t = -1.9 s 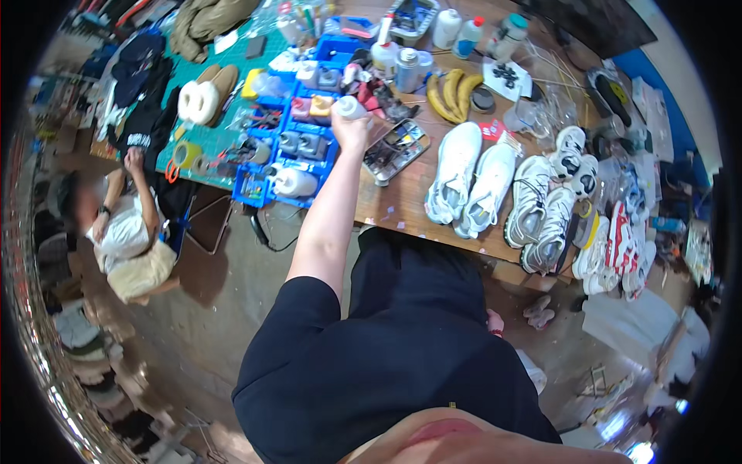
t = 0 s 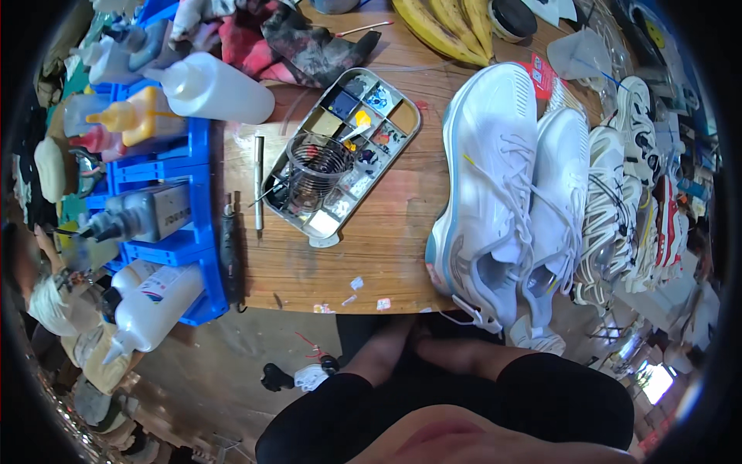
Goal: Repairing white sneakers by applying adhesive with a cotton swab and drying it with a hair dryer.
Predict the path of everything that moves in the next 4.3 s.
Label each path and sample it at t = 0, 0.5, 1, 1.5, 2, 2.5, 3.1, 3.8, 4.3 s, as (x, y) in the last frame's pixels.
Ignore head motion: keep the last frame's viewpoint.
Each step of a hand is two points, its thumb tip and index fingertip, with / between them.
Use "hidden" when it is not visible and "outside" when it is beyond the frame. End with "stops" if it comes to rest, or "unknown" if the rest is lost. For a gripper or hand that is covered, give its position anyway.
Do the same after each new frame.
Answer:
white sneaker with yellow tag: (487, 191) (487, 191) (487, 191) (487, 191) (492, 239) (427, 350) (405, 344) (389, 344) (364, 327)
left hand: (422, 304)/(416, 294) (436, 292)/(432, 283) (397, 268)/(392, 258) (473, 324)/(478, 324) (491, 316)/(471, 300) (430, 383)/(423, 394) (394, 385)/(391, 359) (374, 364)/(373, 355) (334, 331)/(334, 316)
right hand: (380, 350)/(384, 349) (468, 332)/(468, 328) (382, 251)/(383, 243) (384, 235)/(382, 227) (394, 267)/(392, 248) (467, 380)/(440, 354) (422, 370)/(408, 328) (412, 363)/(389, 321) (380, 346)/(365, 311)

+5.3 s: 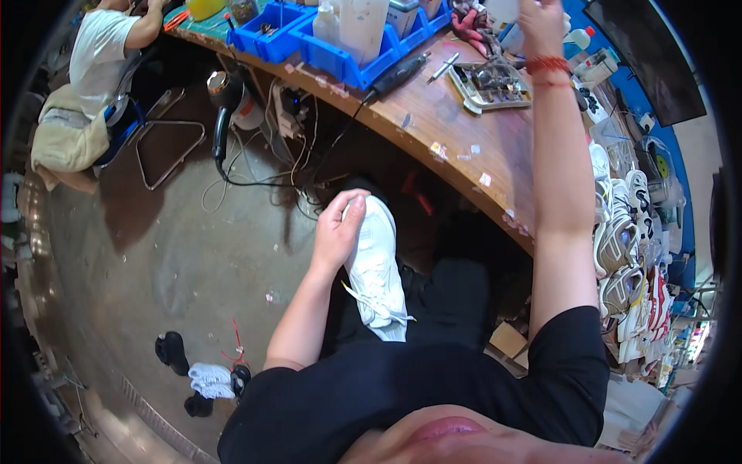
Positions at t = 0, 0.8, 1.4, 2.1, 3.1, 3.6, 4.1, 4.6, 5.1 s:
translucent squeeze bottle with nozzle: (506, 9) (490, 271) (484, 231) (486, 205) (492, 191) (551, 170) (543, 152) (551, 157) (541, 156)
white sneaker with yellow tag: (374, 264) (396, 301) (399, 293) (400, 282) (409, 281) (405, 278) stops
left hand: (363, 200)/(369, 198) (395, 216)/(390, 210) (395, 205)/(402, 221) (404, 201)/(414, 223) (421, 203)/(419, 227) (412, 200)/(417, 222) stops
right hand: outside (512, 290)/(503, 269) (509, 253)/(511, 228) (515, 205)/(524, 158) (505, 196)/(513, 158) (572, 167)/(583, 140) (543, 148)/(606, 139) (535, 150)/(602, 142) (538, 158)/(603, 152)

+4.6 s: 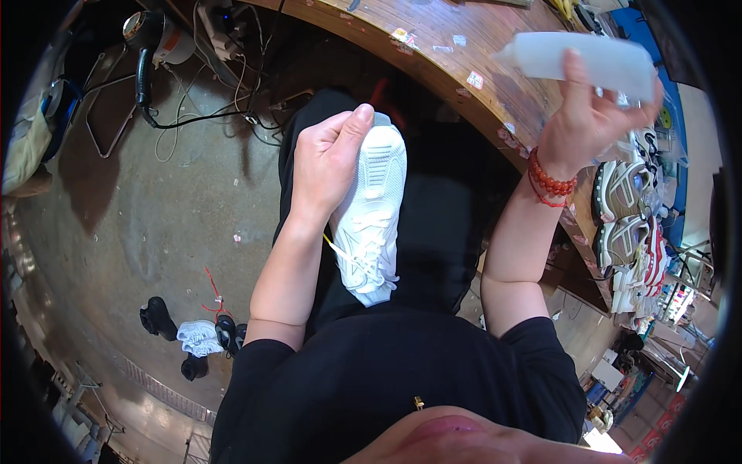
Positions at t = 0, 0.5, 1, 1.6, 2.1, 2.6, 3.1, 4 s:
translucent squeeze bottle with nozzle: (580, 61) (564, 58) (547, 75) (519, 80) (501, 86) (496, 91) (496, 98) (501, 102)
left hand: (366, 108)/(381, 134) (365, 107)/(379, 134) (367, 108)/(381, 135) (367, 110)/(381, 133) (369, 113)/(377, 141) (370, 110)/(373, 147) stops
right hand: (553, 48)/(642, 66) (556, 61)/(641, 78) (589, 108)/(561, 37) (559, 75)/(533, 40) (523, 88)/(512, 46) (509, 92)/(508, 53) (508, 94)/(513, 64) (512, 98)/(518, 71)

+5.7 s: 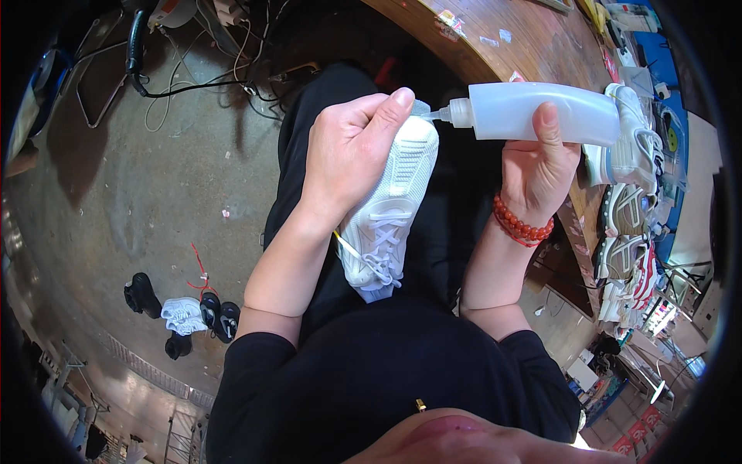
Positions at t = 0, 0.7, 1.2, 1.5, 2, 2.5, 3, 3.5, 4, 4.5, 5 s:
translucent squeeze bottle with nozzle: (539, 113) (576, 142) (644, 250) (639, 240) (629, 226) (626, 222) (610, 202) (615, 203) (636, 256) (628, 238) (620, 227)
white sneaker with yellow tag: hidden (347, 175) (385, 4) (526, 14) (530, 42) stops
right hand: (550, 110)/(561, 88) (612, 159)/(593, 119) (655, 289)/(664, 240) (652, 277)/(654, 234) (650, 253)/(651, 208) (634, 211)/(635, 180) (616, 181)/(606, 158) (627, 200)/(608, 156) (643, 268)/(651, 225) (634, 247)/(636, 205) (638, 251)/(642, 208)

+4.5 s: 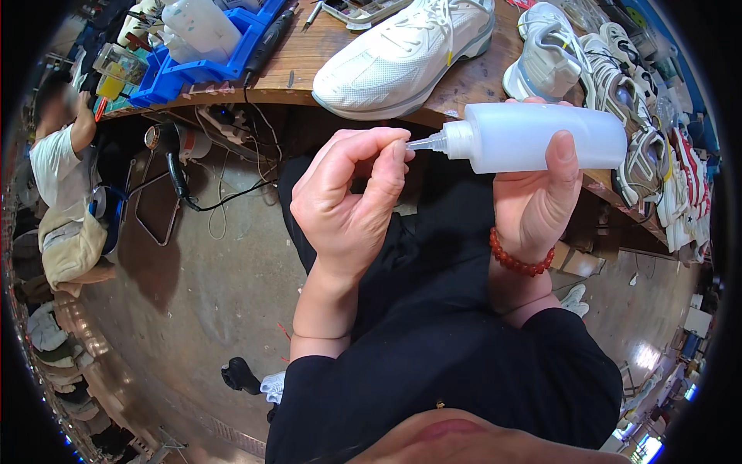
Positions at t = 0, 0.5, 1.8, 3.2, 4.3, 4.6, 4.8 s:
translucent squeeze bottle with nozzle: (539, 137) (540, 134) (541, 132) (590, 179) (604, 197) (611, 199) (611, 203)
left hand: (399, 144)/(396, 132) (385, 141)/(389, 140) (362, 154)/(365, 150) (491, 181)/(494, 185) (511, 93)/(504, 106) outside outside
right hand: (566, 140)/(558, 100) (572, 140)/(559, 98) (580, 135)/(561, 100) (600, 186)/(603, 154) (623, 201)/(620, 178) (628, 206)/(625, 186) (626, 209)/(623, 189)

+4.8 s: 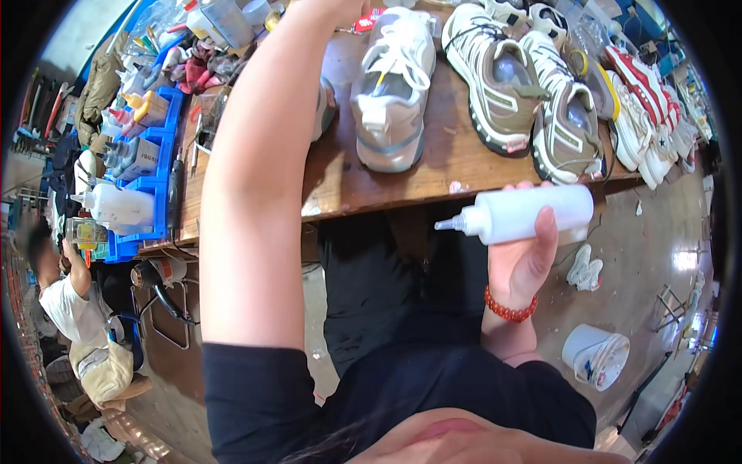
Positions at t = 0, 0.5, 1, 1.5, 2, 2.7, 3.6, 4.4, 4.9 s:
translucent squeeze bottle with nozzle: (527, 213) (534, 200) (512, 207) (414, 246) (599, 244) (597, 268) (537, 248) (453, 245) (390, 254)
wooden cotton swab: hidden hidden hidden (594, 165) (594, 165) (590, 157) (507, 237) (409, 267) (348, 269)
left hand: (347, 9)/(352, 9) (338, 41)/(337, 35) (301, 20)/(302, 14) (348, 252)/(349, 238) (521, 222)/(537, 214) (582, 182)/(579, 178) (479, 236)/(479, 233) (382, 255)/(386, 254) (331, 272)/(331, 260)
right hand: (547, 215)/(544, 184) (549, 198)/(548, 172) (535, 206)/(519, 177) (427, 248)/(386, 214) (618, 241)/(606, 231) (614, 262)/(602, 251) (545, 240)/(522, 227) (460, 231)/(430, 233) (387, 243)/(368, 253)

